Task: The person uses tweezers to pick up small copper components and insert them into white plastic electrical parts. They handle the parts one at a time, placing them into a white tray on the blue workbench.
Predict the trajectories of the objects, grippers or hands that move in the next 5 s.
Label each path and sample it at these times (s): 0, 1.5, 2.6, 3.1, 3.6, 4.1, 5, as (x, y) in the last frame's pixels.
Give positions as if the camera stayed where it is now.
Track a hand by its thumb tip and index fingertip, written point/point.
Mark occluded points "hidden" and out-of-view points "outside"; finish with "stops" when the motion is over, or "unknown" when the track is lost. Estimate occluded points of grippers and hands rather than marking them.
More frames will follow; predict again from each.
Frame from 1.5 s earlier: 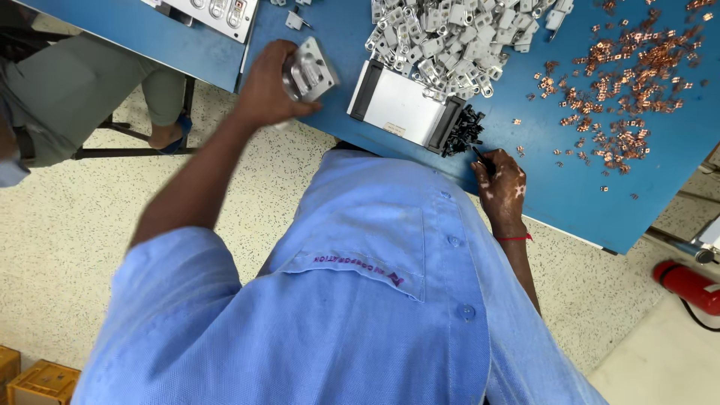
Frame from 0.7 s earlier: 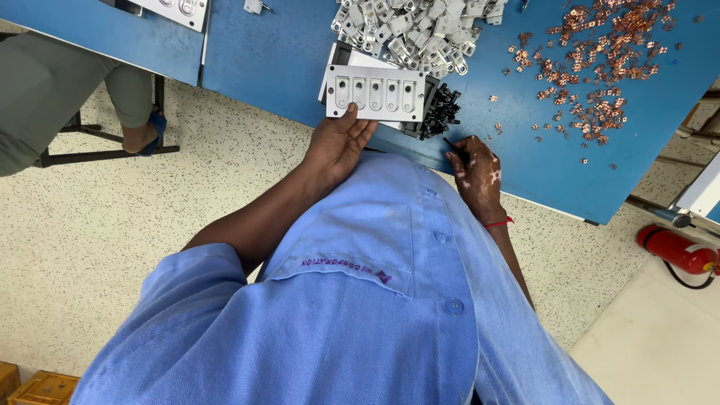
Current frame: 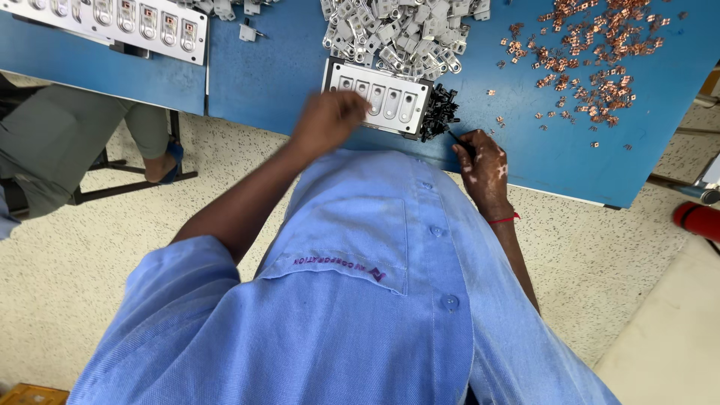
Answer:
black tweezers: (462, 144) (565, 101) (581, 130) (573, 131) (577, 129) (532, 123) (536, 119)
white plastic electrical part: hidden (470, 102) (422, 98) stops
left hand: (363, 103)/(362, 108) (472, 112)/(483, 94) (425, 107)/(433, 86) (425, 108)/(435, 88) (420, 105)/(435, 86) (427, 105)/(439, 79) (475, 100)/(481, 96)
right hand: (455, 146)/(463, 143) (555, 101)/(556, 94) (582, 123)/(576, 123) (575, 121)/(569, 124) (578, 120)/(571, 122) (522, 118)/(524, 122) (511, 125)/(523, 121)

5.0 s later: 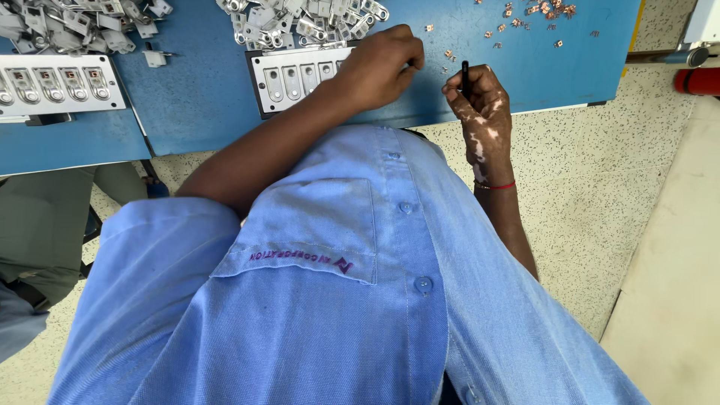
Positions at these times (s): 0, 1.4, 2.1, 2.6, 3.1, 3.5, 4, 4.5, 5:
black tweezers: (466, 81) (418, 136) (426, 116) (421, 100) (423, 144) (423, 132) (418, 96) (419, 79) (460, 71)
white plastic electrical part: hidden hidden hidden hidden (280, 35) (285, 20) (357, 86) (375, 92) (378, 90)
small black plastic pin: hidden hidden (366, 113) (392, 107) (391, 163) (393, 127) (389, 90) hidden hidden
left hand: (406, 73)/(411, 68) (370, 148)/(385, 142) (368, 119)/(374, 109) (387, 117)/(386, 98) (301, 49)/(289, 29) (291, 37)/(277, 6) (360, 99)/(362, 68) (375, 103)/(375, 78) (381, 102)/(375, 83)
right hand: (444, 92)/(453, 86) (408, 143)/(412, 127) (405, 124)/(414, 115) (393, 116)/(405, 102) (394, 155)/(391, 145) (395, 135)/(395, 129) (389, 95)/(393, 83) (400, 86)/(403, 64) (459, 76)/(461, 65)

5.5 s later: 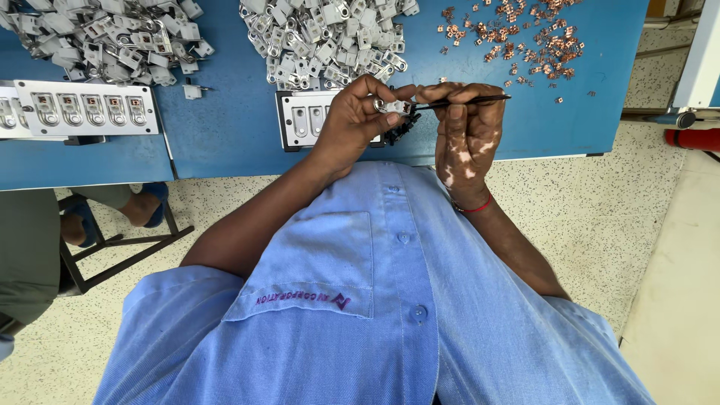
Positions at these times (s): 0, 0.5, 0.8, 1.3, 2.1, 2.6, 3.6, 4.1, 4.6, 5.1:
black tweezers: (461, 102) (463, 100) (449, 117) (467, 112) (457, 114) (445, 148) (399, 166) (375, 175) (355, 161) (350, 124)
white plastic electrical part: (391, 107) (388, 109) (387, 124) (303, 120) (337, 115) (347, 119) stops
left hand: (399, 118)/(389, 103) (398, 122)/(406, 96) (393, 137)/(403, 113) (316, 128)/(310, 113) (365, 117)/(358, 100) (412, 127)/(412, 125) (344, 183)/(349, 174) (346, 193)/(347, 185) (344, 150)/(344, 147) (335, 140)/(332, 135)
right hand: (455, 107)/(457, 97) (456, 105)/(458, 94) (428, 121)/(425, 117) (464, 109)/(464, 105) (449, 119)/(458, 110) (433, 157)/(438, 155) (384, 182)/(385, 176) (358, 172)/(366, 162) (360, 161)/(357, 135) (346, 135)/(337, 118)

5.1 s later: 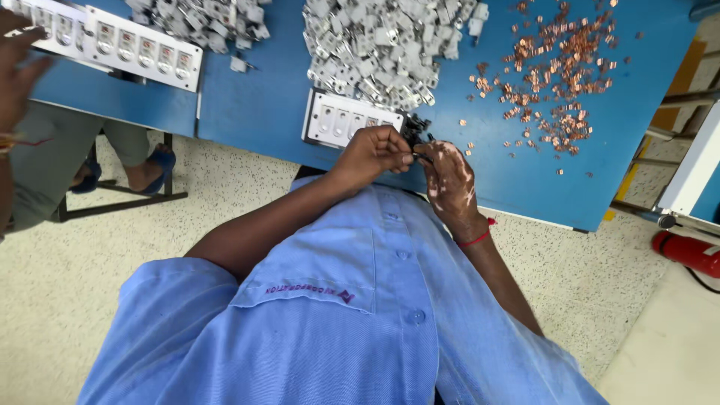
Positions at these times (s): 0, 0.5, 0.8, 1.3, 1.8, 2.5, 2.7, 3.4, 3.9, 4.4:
black tweezers: (432, 149) (439, 157) (443, 184) (461, 152) (456, 149) (465, 145) (487, 155) (480, 140) (482, 211) hidden
white plastic electrical part: hidden hidden hidden (398, 109) (422, 141) (420, 152) (400, 121) (400, 147) (399, 163) hidden
small black plastic pin: (414, 155) (418, 151) (424, 150) (433, 146) (444, 143) hidden hidden hidden hidden hidden
left hand: (408, 159)/(406, 154) (409, 151)/(413, 146) (359, 79)/(367, 64) (412, 116)/(403, 103) (429, 152)/(435, 138) (424, 156)/(427, 144) (399, 130)/(401, 111) (440, 150)/(440, 145) (476, 202)/(475, 200) (472, 207)/(475, 206)
right hand: (424, 158)/(423, 141) (428, 156)/(429, 150) (423, 189)/(420, 187) (443, 153)/(449, 150) (445, 145)/(447, 131) (469, 148)/(466, 145) (481, 155)/(475, 152) (480, 154)/(482, 151) (457, 191)/(464, 182) (447, 194)/(453, 185)

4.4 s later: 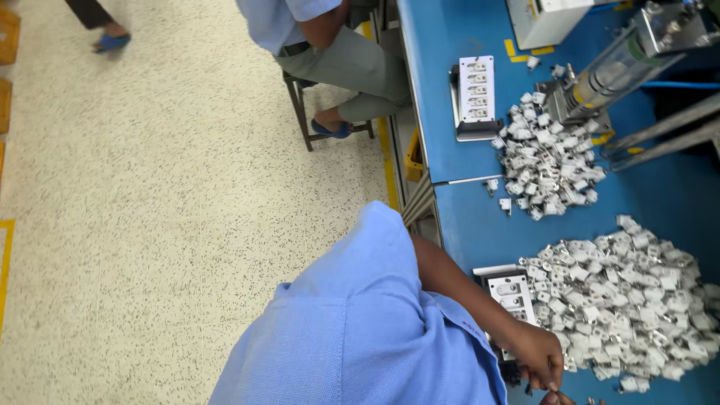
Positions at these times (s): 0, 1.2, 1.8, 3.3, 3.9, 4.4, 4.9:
white plastic electrical part: hidden hidden hidden (575, 361) (574, 398) outside (679, 368)
left hand: (552, 390)/(551, 392) (610, 363)/(597, 363) (560, 341)/(566, 344) (567, 363)/(573, 361) (562, 398)/(566, 397) outside (664, 378)/(679, 379)
right hand: (560, 361)/(572, 362) (628, 379)/(642, 388) outside outside outside outside outside

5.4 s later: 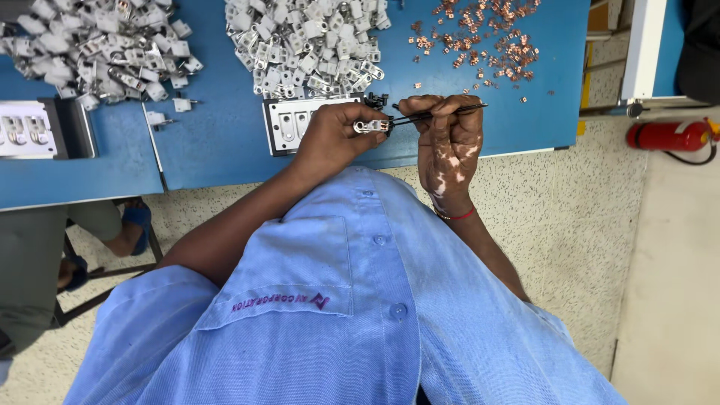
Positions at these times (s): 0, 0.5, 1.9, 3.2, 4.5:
black tweezers: (440, 114) (423, 117) (452, 97) (435, 106) (417, 103)
white plastic electrical part: (371, 126) (310, 114) (288, 112) (279, 121) (279, 121)
left hand: (381, 138)/(386, 121) (333, 117)/(336, 98) (293, 115)/(289, 98) (397, 104)/(398, 103) (276, 57)/(260, 44)
right hand: (437, 116)/(437, 109) (419, 124)/(417, 120) (433, 105)/(441, 102) (413, 111)/(423, 99) (403, 107)/(408, 103)

